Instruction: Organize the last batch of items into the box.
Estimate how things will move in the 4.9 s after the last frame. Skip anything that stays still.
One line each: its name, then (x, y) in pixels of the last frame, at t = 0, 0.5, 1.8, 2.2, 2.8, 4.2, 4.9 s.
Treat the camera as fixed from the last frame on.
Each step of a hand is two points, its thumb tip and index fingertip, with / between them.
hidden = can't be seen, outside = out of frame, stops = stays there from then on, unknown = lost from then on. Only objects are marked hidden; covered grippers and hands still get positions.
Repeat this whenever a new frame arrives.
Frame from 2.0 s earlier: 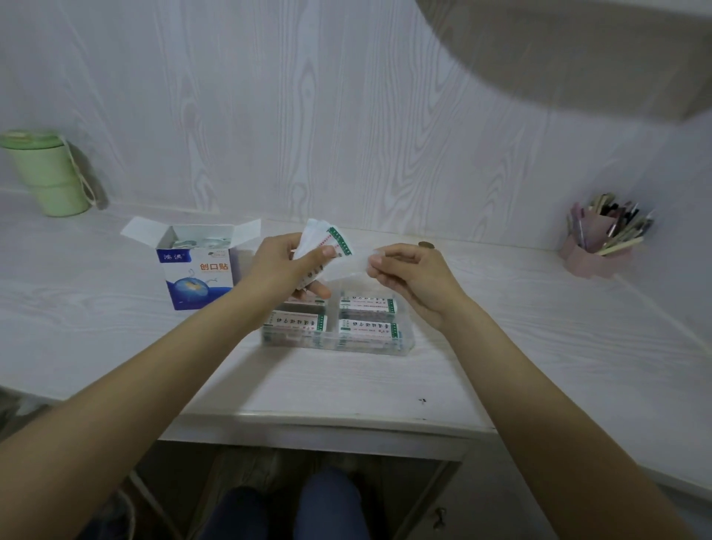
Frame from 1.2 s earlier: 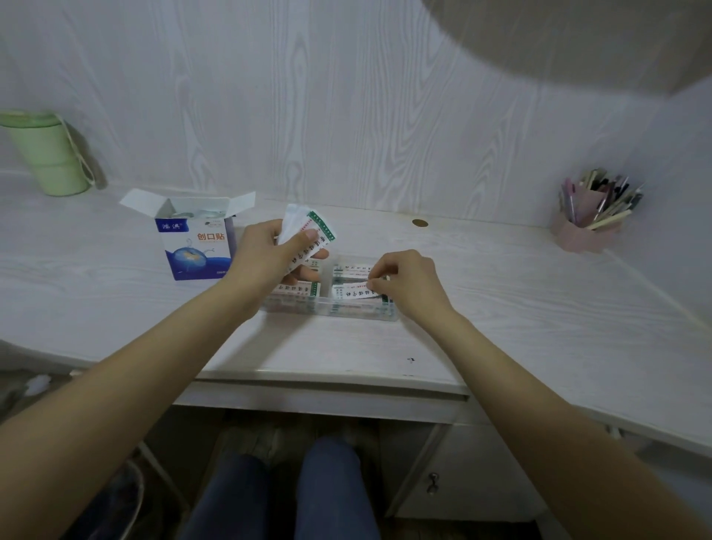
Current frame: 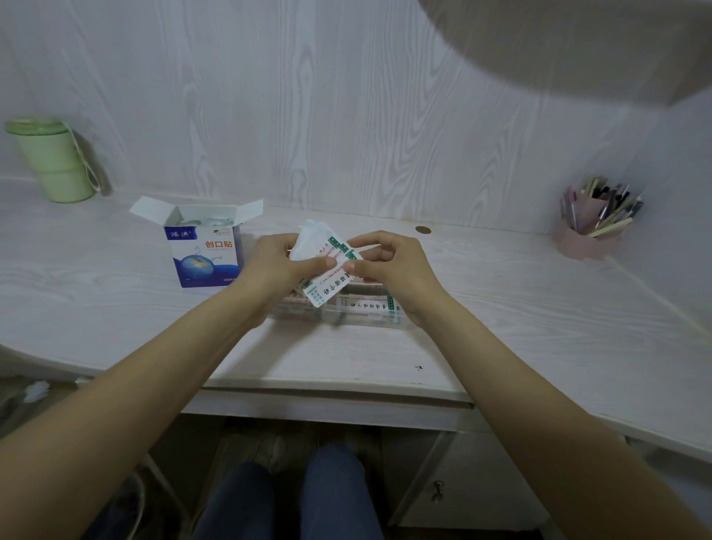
bunch of wrapped bandages: (317, 245) (304, 239) (285, 202) (274, 205) (269, 205) (266, 214) (257, 205)
white and green wrapped bandage: (332, 281) (315, 276) (323, 240) (304, 262) (301, 265) hidden hidden
white and green wrapped bandage: hidden hidden hidden hidden hidden (281, 231) (288, 218)
left hand: (335, 259)/(329, 245) (320, 258)/(317, 241) (275, 218)/(271, 213) (264, 225)/(266, 217) (263, 221)/(264, 213) (278, 215)/(283, 229) (266, 208)/(274, 215)
right hand: (345, 268)/(347, 251) (328, 261)/(330, 254) (333, 230)/(332, 228) (311, 254)/(311, 255) (311, 259)/(303, 259) (291, 220)/(297, 220) (310, 201)/(309, 212)

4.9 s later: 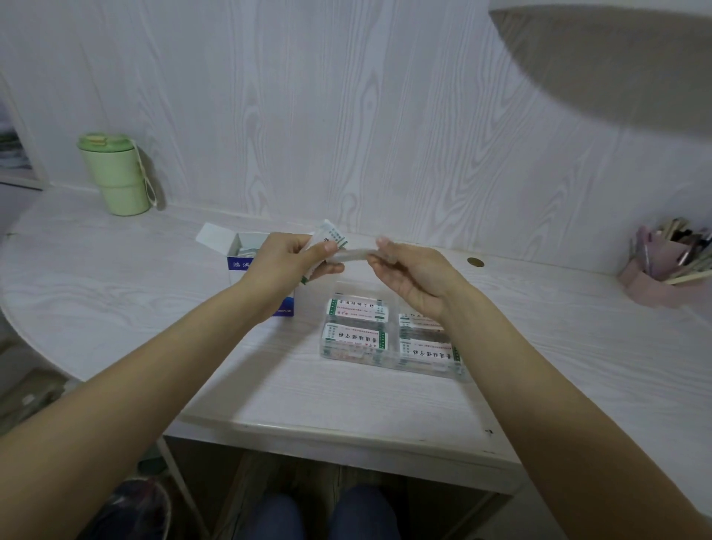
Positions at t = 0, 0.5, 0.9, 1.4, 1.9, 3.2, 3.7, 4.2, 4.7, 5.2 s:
bunch of wrapped bandages: (325, 241) (321, 237) (319, 235) (319, 233) (324, 235) (317, 227) (329, 246) (359, 263) (367, 293) (367, 299)
white and green wrapped bandage: (355, 255) (369, 266) (359, 291) (352, 298) (351, 299) hidden hidden hidden hidden hidden
white and green wrapped bandage: hidden hidden hidden hidden hidden (356, 265) (355, 297) (362, 296) hidden hidden
left hand: (334, 244)/(341, 252) (323, 240)/(333, 251) (317, 240)/(332, 256) (321, 233)/(338, 252) (328, 237)/(340, 254) (309, 214)/(329, 253) (311, 243)/(341, 242) (358, 259)/(364, 256) (334, 275)/(355, 261) (339, 283)/(364, 284)
right hand: (379, 239)/(378, 250) (379, 266)/(377, 258) (367, 287)/(363, 283) (371, 291)/(361, 292) (372, 289)/(361, 287) (381, 254)/(375, 252) (376, 289)/(374, 290) (378, 238)/(372, 254) (373, 282)/(380, 283) (388, 279)/(392, 278)

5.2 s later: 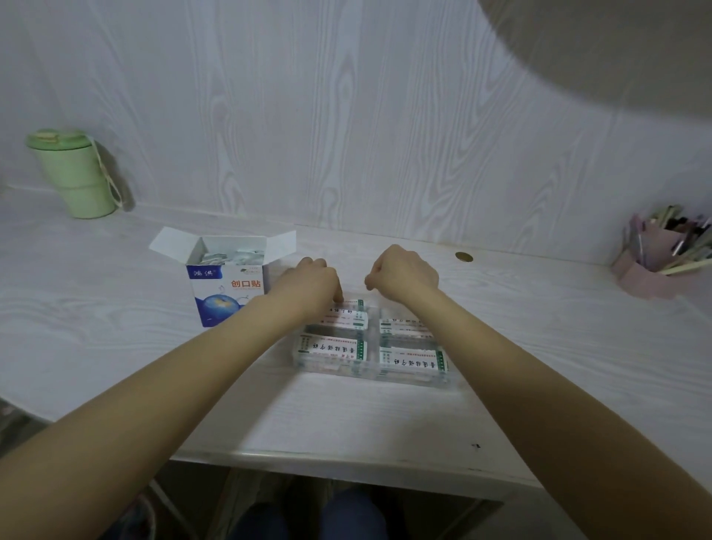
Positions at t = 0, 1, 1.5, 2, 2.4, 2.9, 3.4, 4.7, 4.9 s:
stack of wrapped bandages: hidden hidden hidden hidden hidden hidden hidden (236, 212) (260, 206)
left hand: (314, 288)/(343, 287) (309, 285)/(331, 283) (308, 286)/(339, 283) (309, 285)/(343, 283) (314, 278)/(340, 264) (246, 274)/(248, 213) (240, 269)/(236, 244) (239, 221)/(246, 221) (259, 202)/(268, 216)
right hand: (369, 280)/(373, 279) (367, 286)/(371, 292) (374, 289)/(375, 295) (364, 292)/(374, 297) (364, 280)/(373, 293) (290, 226)/(281, 214) (253, 249)/(253, 249) (253, 199)/(244, 199) (275, 191)/(268, 185)

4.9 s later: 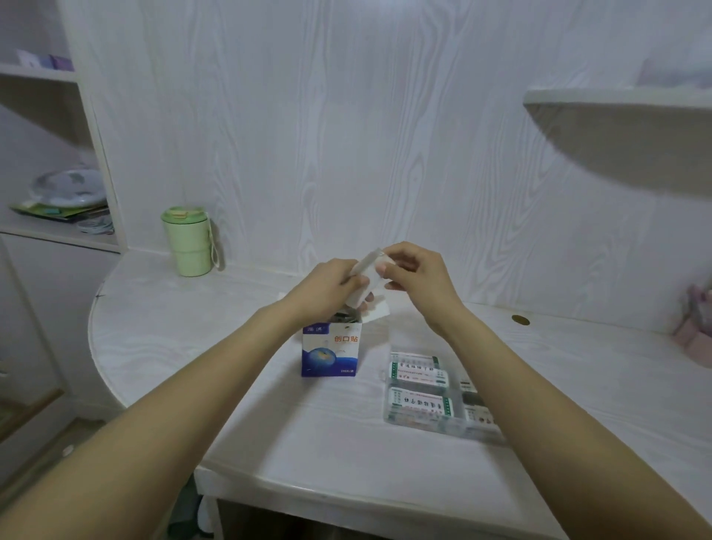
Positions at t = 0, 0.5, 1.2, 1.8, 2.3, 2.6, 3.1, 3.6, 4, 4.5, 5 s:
stack of wrapped bandages: (366, 276) (408, 307) (411, 305) (384, 293) (386, 294) (389, 301) (395, 301) (377, 302) stops
white and green wrapped bandage: hidden hidden (448, 328) (431, 342) (412, 357) (426, 361) (426, 361) hidden hidden hidden hidden
white and green wrapped bandage: hidden hidden hidden hidden hidden hidden (434, 328) (415, 357) (413, 358) (423, 360) (423, 360)
left hand: (366, 274)/(371, 284) (412, 311)/(417, 312) (423, 317)/(422, 305) (394, 298)/(390, 284) (396, 300)/(393, 287) (403, 315)/(399, 299) (403, 310)/(398, 297) (385, 312)/(379, 296) (390, 311)/(385, 296) (394, 315)/(387, 300) (394, 309)/(392, 303)
right hand: (378, 265)/(375, 260) (428, 311)/(428, 294) (458, 315)/(460, 312) (432, 339)/(431, 332) (423, 354)/(415, 354) (423, 295)/(414, 306) (433, 315)/(437, 310) (421, 349)/(423, 351) (411, 354)/(419, 355) (415, 290)/(406, 303) (415, 310)/(417, 301)

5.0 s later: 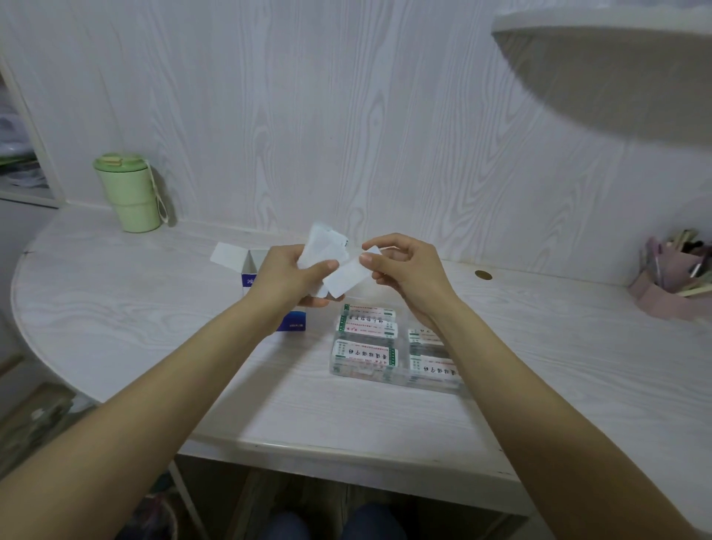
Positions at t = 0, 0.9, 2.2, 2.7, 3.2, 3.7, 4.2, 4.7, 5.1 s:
stack of wrapped bandages: (325, 252) (336, 259) (329, 247) (340, 253) (334, 250) (335, 250) (338, 253) (346, 250) (332, 240)
white and green wrapped bandage: (352, 273) (349, 279) (365, 277) (372, 280) (371, 300) (361, 310) (361, 307) (372, 311) hidden
white and green wrapped bandage: hidden hidden hidden hidden hidden hidden hidden (365, 266) (369, 302)
left hand: (337, 259)/(336, 253) (341, 256)/(345, 260) (332, 245)/(338, 241) (343, 250)/(352, 250) (334, 245)/(338, 243) (333, 246)/(338, 242) (339, 249)/(348, 251) (349, 256)/(357, 266) (326, 242)/(340, 264)
right hand: (360, 259)/(363, 250) (354, 270)/(356, 258) (364, 279)/(370, 265) (373, 283)/(369, 271) (379, 299)/(370, 292) (374, 304)/(364, 300) (375, 299)/(371, 305) (371, 263)/(367, 253) (386, 295)/(387, 298)

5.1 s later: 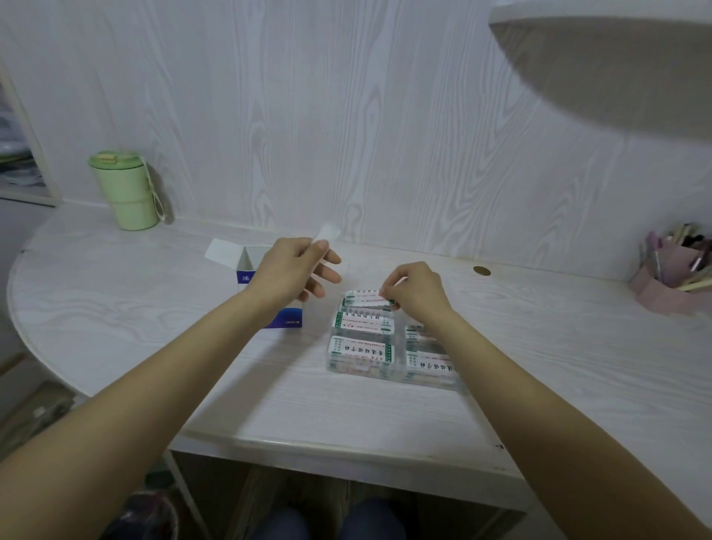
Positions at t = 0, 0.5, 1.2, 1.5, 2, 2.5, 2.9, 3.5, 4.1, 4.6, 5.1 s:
stack of wrapped bandages: (327, 236) (352, 253) (434, 302) (428, 317) (426, 320) (426, 320) (426, 320) (426, 320) (426, 320) (426, 320) hidden
left hand: (321, 238)/(336, 260) (340, 249)/(360, 267) (376, 277)/(391, 281) (364, 284)/(385, 289) (364, 284)/(389, 288) (346, 290)/(363, 288) (352, 295)/(364, 290) (349, 293)/(364, 290) (348, 293)/(364, 286) (361, 240)/(374, 240) (235, 259)/(251, 256)
right hand: (383, 292)/(384, 294) (373, 272)/(373, 277) (455, 296)/(453, 294) (444, 311)/(442, 310) (423, 299)/(418, 300) (385, 292)/(399, 295) (399, 289)/(405, 300) (398, 299)/(398, 301) (390, 294)/(403, 309) (382, 244)/(370, 247) (292, 250)/(284, 251)

